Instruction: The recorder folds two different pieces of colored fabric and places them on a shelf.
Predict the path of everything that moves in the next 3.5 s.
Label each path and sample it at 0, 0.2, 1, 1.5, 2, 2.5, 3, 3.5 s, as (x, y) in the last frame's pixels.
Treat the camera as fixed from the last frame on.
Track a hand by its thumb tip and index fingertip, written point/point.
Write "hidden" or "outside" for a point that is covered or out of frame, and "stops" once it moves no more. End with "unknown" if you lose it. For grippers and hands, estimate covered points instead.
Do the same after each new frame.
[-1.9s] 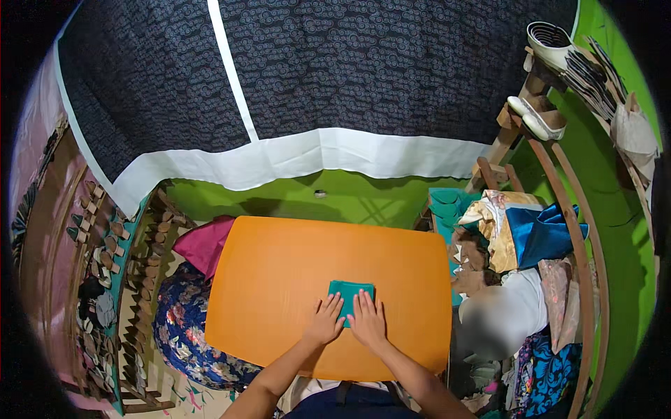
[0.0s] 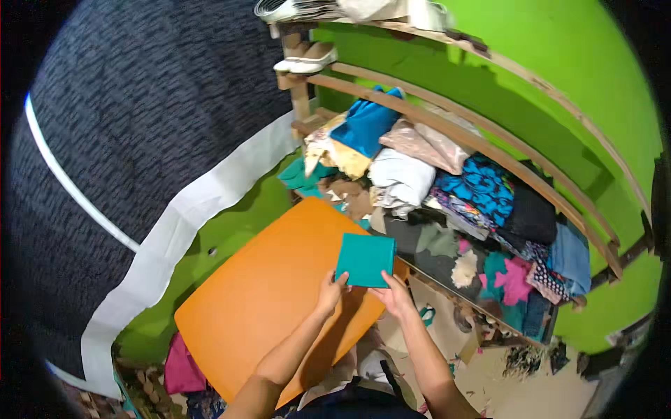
folded teal fabric: (366, 260) (426, 238) (441, 188) (371, 141) (369, 123) (379, 121) (373, 118) (373, 118)
left hand: (346, 274)/(346, 271) (401, 241)/(400, 239) (415, 190)/(414, 186) (351, 136)/(345, 141) (355, 114)/(348, 120) (363, 121)/(355, 117) (366, 133)/(362, 120) (332, 246)/(321, 237)
right hand: (381, 275)/(376, 272) (438, 250)/(432, 247) (453, 199)/(447, 194) (384, 150)/(380, 146) (381, 122)/(392, 116) (375, 140)/(376, 128) (372, 149)/(375, 131) (340, 238)/(338, 218)

